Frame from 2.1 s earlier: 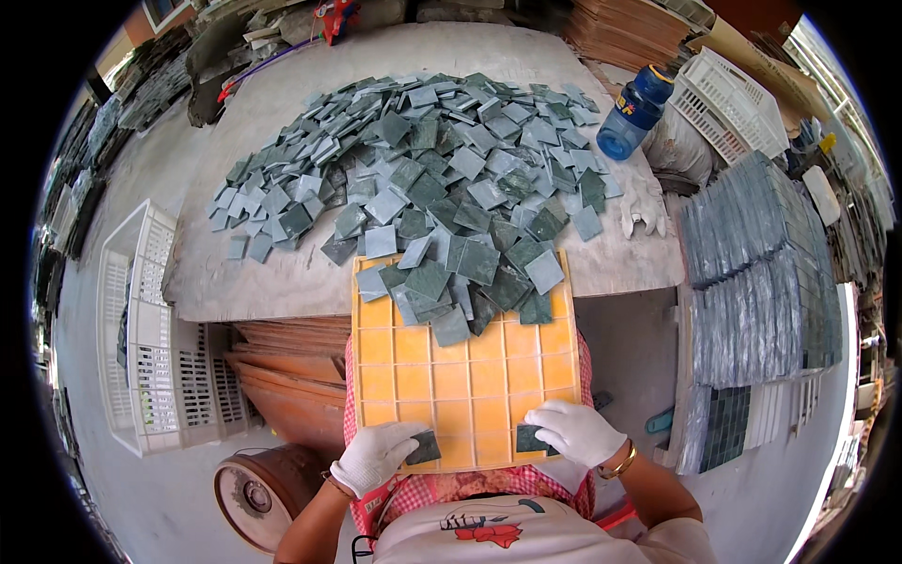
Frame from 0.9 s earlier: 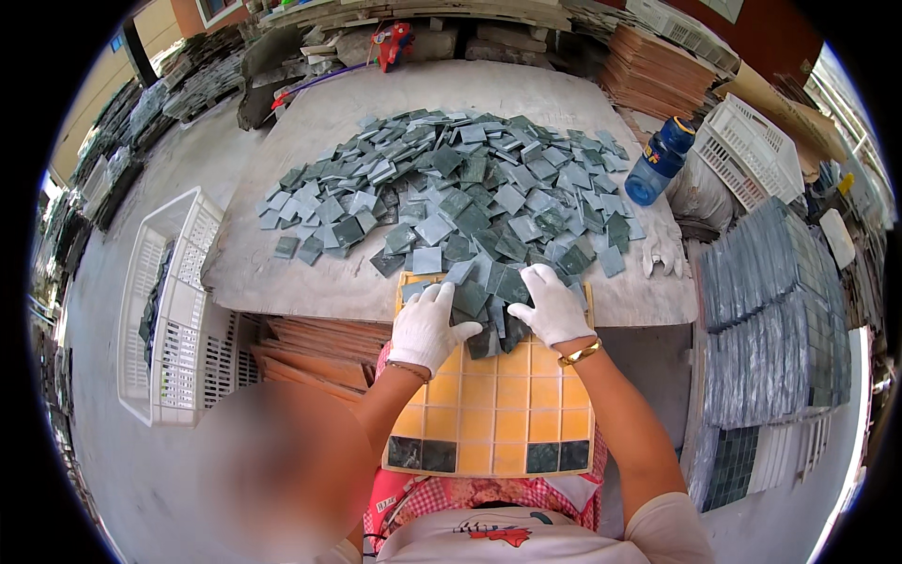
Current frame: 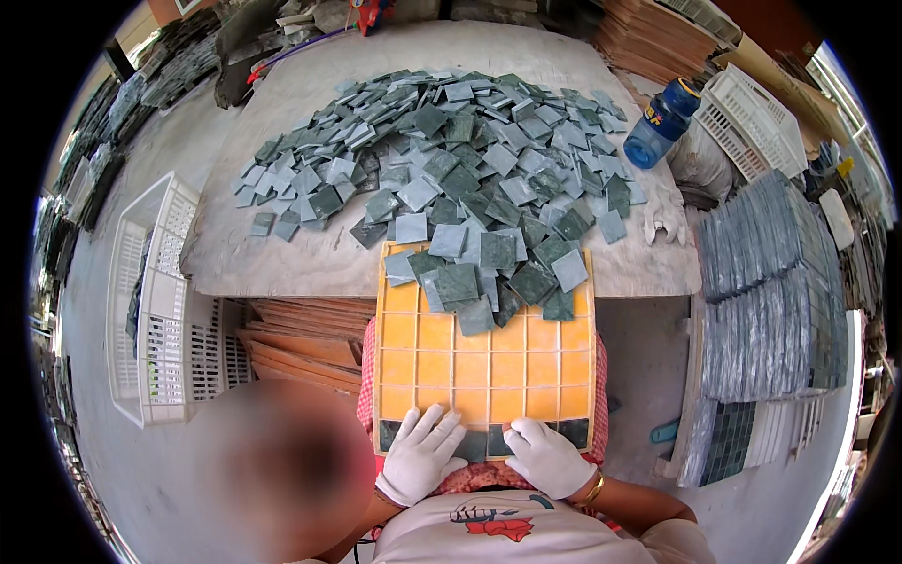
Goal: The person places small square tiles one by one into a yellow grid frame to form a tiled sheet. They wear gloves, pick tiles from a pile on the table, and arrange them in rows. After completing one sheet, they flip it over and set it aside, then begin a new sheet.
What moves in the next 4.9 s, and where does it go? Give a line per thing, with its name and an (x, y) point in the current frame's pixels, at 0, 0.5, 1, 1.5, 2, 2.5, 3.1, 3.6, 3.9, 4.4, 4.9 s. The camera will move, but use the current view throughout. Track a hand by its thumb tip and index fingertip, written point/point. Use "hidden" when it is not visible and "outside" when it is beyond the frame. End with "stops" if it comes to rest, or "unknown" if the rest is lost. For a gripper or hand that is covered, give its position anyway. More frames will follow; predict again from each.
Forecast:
dark green square tile: (475, 316) (479, 317) (522, 378) (506, 405) stops
dark green square tile: hidden hidden (444, 302) (463, 391) (471, 407) stops
dark green square tile: hidden hidden hidden (452, 317) (452, 317) (447, 313) (432, 406) stops
dark green square tile: hidden hidden hidden hidden hidden (479, 287) (514, 340) (548, 404) stops
dark green square tile: hidden hidden hidden hidden hidden hidden (502, 303) (502, 303) (502, 303) (505, 301) (527, 315)
left hand: (461, 463)/(460, 428) (465, 376)/(458, 335) (452, 316)/(454, 292) (458, 420)/(466, 384) (467, 428)/(475, 395) (457, 338)/(448, 294) (424, 427)/(424, 389) (418, 435)/(422, 398) (424, 433)/(427, 396) (435, 409)/(437, 373) (438, 331)/(428, 296)
right hand: (510, 463)/(507, 436) (483, 335)/(484, 296) (519, 397)/(522, 359) (516, 426)/(512, 398) (514, 389)/(515, 358) (496, 306)/(497, 286) (535, 338)/(526, 324) (553, 409)/(554, 390) (546, 421)/(547, 397) (508, 327)/(521, 299) (514, 330)/(533, 288)

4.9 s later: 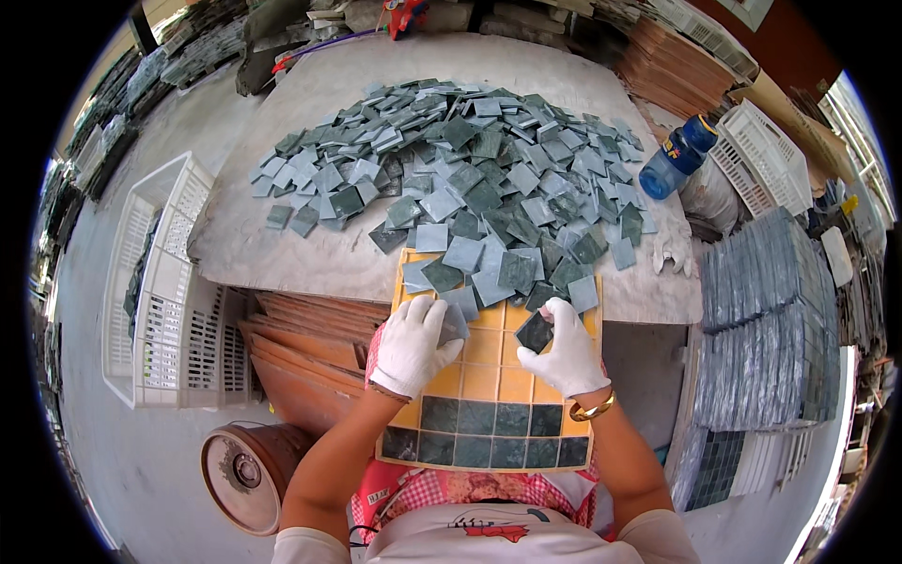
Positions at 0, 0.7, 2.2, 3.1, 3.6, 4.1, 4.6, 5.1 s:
grey-green square tile: (450, 324) (399, 411) hidden (406, 417) stops
dark green square tile: (536, 333) (544, 305) (497, 354) (501, 363) (539, 314) stops
dark green square tile: hidden hidden hidden hidden hidden (543, 351) (576, 420) (574, 419)
grey-green square tile: hidden (459, 306) (459, 306) (459, 306) (459, 306) (458, 306) (452, 310) (423, 341)
left hand: (449, 341)/(443, 306) (398, 429)/(393, 393) (433, 433)/(420, 384) (403, 442)/(400, 406) (404, 420)/(397, 382) (456, 329)/(449, 286) (450, 334)/(445, 292) (404, 329)/(426, 341)
right hand: (524, 346)/(546, 307) (540, 326)/(544, 288) (498, 376)/(501, 330) (501, 387)/(508, 341) (537, 330)/(548, 287) (549, 372)/(550, 328) (573, 441)/(579, 411) (520, 361)/(534, 329)

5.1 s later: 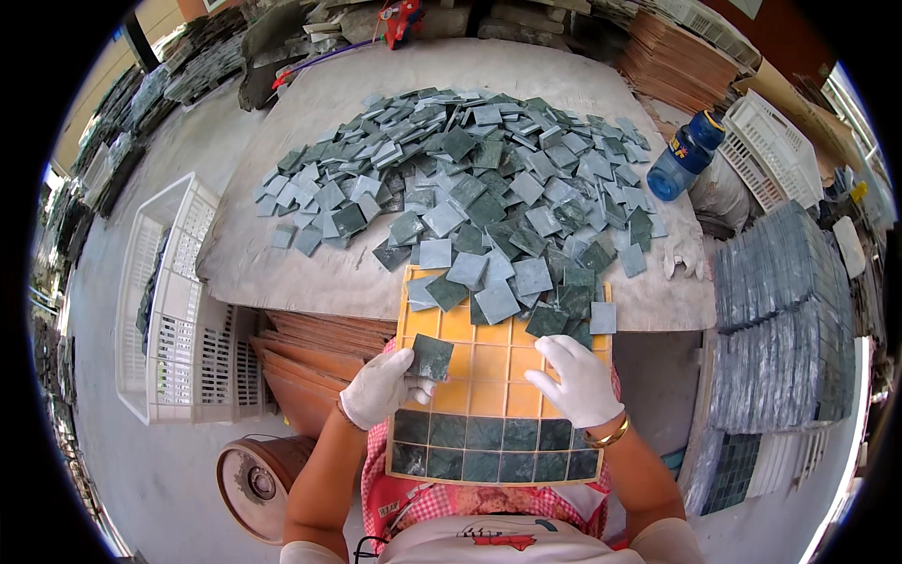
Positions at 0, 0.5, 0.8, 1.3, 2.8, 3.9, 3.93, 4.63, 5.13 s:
grey-green square tile: (430, 358) (430, 359) (414, 383) (419, 392) hidden (414, 391) stops
grey-green square tile: (496, 302) (494, 323) (454, 384) (450, 396) hidden (450, 392) stops
grey-green square tile: hidden hidden hidden hidden (469, 376) (488, 401) (485, 404) (485, 405) (448, 379)
dark green square tile: hidden hidden hidden hidden (569, 335) (545, 380) (544, 381) (529, 383) (486, 397)
left hand: (411, 346)/(435, 356) (435, 382)/(424, 341) (412, 403)/(414, 363) (411, 410)/(419, 380) (469, 397)/(477, 356) (478, 438)/(487, 418) (477, 444)/(486, 422) (477, 425)/(477, 386) (441, 400)/(429, 362)
right hand: (529, 375)/(542, 343) (495, 342)/(503, 308) (468, 376)/(466, 372) (449, 414)/(447, 388) (563, 361)/(578, 324) (547, 382)/(555, 366) (548, 380)/(556, 364) (534, 381)/(537, 365) (491, 407)/(494, 381)

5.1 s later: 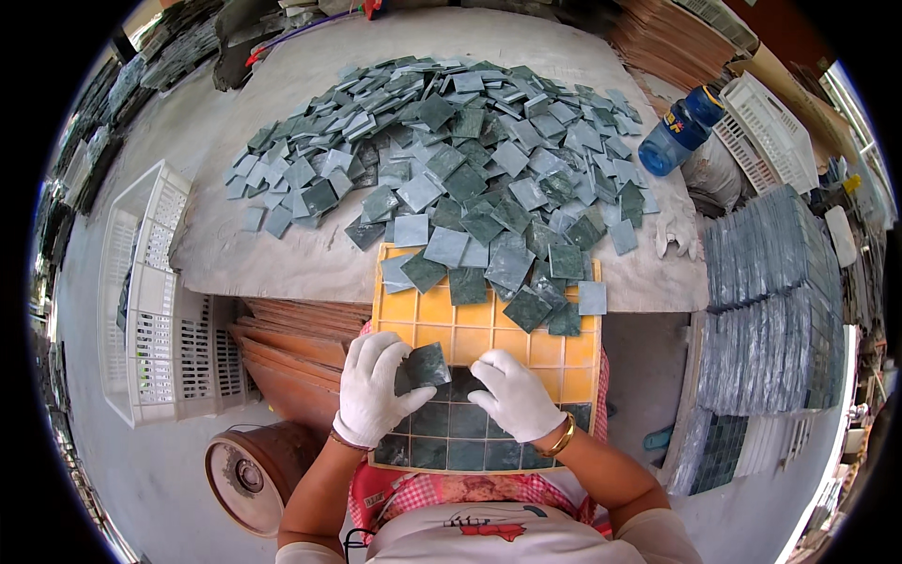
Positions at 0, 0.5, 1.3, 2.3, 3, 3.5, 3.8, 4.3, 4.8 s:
grey-green square tile: (427, 367) (507, 387) stops
dark green square tile: (527, 310) (527, 310) (524, 307) (336, 334) hidden hidden hidden hidden hidden
dark green square tile: (562, 319) (562, 319) (553, 307) (545, 389) stops
dark green square tile: hidden hidden hidden (571, 323) (568, 320) (581, 375) (576, 385) stops
dark green square tile: hidden hidden hidden hidden hidden (517, 292) (524, 337) (535, 333) (545, 335)
grey-green square tile: (592, 298) (592, 298) (592, 298) (592, 298) (592, 298) (592, 298) (592, 298) (589, 298) (582, 345)
left hand: (421, 387)/(407, 349) (497, 409)/(502, 365) (519, 330)/(507, 292) (347, 356)/(332, 325) (480, 325)/(488, 267) (513, 313)/(520, 270) (523, 359)/(523, 313) (535, 348)/(530, 316) (525, 345)/(531, 317)
right hand: (474, 393)/(476, 365) (584, 352)/(586, 334) (536, 327)/(556, 296) (564, 395)/(567, 359) (576, 340)/(574, 304) (582, 392)/(587, 359) (575, 400)/(582, 373) (588, 313)/(593, 283) (584, 362)/(585, 330)

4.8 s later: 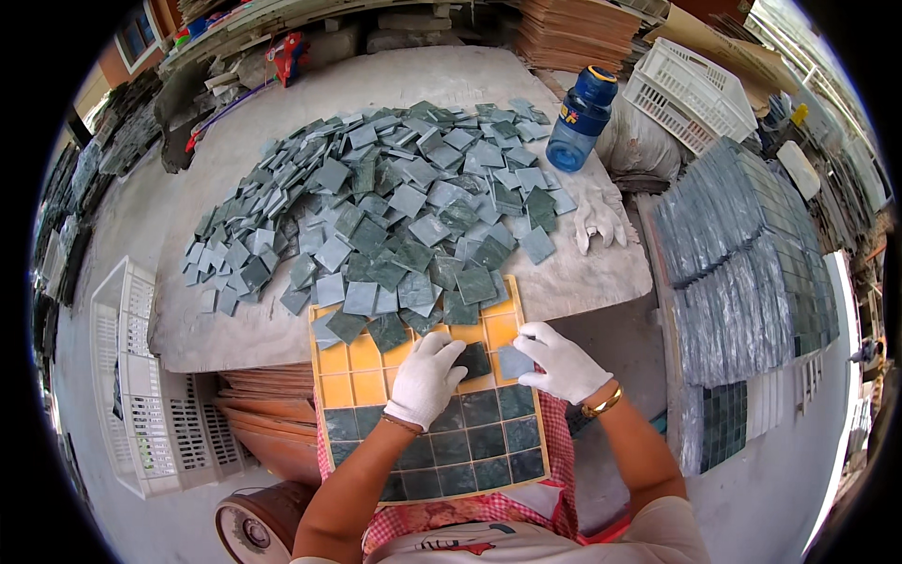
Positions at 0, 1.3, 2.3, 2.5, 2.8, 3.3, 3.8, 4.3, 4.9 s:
dark green square tile: (472, 360) (486, 371) hidden hidden hidden hidden (498, 365) stops
dark green square tile: hidden hidden (401, 360) (408, 381) (411, 382) (403, 385) stops
dark green square tile: (347, 324) (347, 324) (347, 324) (347, 324) (347, 324) (361, 321) (360, 378) (383, 380) (392, 379)
dark green square tile: hidden hidden hidden hidden hidden hidden (358, 325) (371, 384) (369, 387)
left hand: (462, 371)/(461, 344) (467, 389)/(466, 363) (405, 382)/(399, 342) (412, 400)/(408, 364) (413, 397)/(411, 367) (366, 341)/(333, 302) (348, 402)/(331, 365) (355, 406)/(345, 372) (346, 361)/(329, 326)
right hand: (525, 376)/(518, 345) (503, 368)/(502, 350) (453, 388)/(447, 356) (455, 394)/(444, 364) (449, 395)/(438, 362) (414, 368)/(413, 341) (377, 322)/(376, 304) (392, 375)/(381, 359) (360, 334)/(351, 305)

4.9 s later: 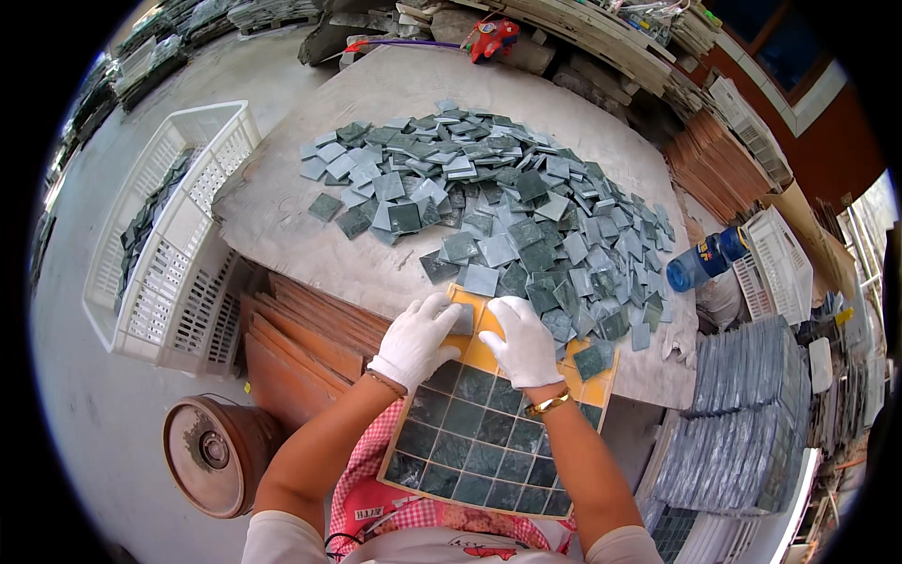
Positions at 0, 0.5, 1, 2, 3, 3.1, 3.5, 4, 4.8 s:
grey-green square tile: (459, 319) (450, 334) (453, 342) hidden (465, 328) (441, 321) (463, 324) (464, 323) (470, 334)
dark green square tile: hidden (491, 321) (485, 352) stops
grey-green square tile: hidden hidden (525, 314) (523, 322) (510, 358) (511, 359) (517, 364) stops
grey-green square tile: hidden hidden hidden hidden hidden hidden hidden (541, 307) (550, 362)
left hand: (452, 349)/(458, 310) (447, 325)/(457, 314) (447, 354)/(453, 323) (481, 353)/(482, 324) (445, 344)/(455, 310) (422, 334)/(432, 303) (462, 335)/(466, 305) (463, 333)/(471, 304) (455, 348)/(459, 317)
right hand: (483, 333)/(492, 305) (501, 310)/(498, 295) (484, 363)/(488, 338) (531, 311)/(534, 302) (485, 369)/(504, 346) (456, 355)/(485, 336) (491, 346)/(511, 329) (514, 344)/(526, 332) (556, 369)/(560, 358)

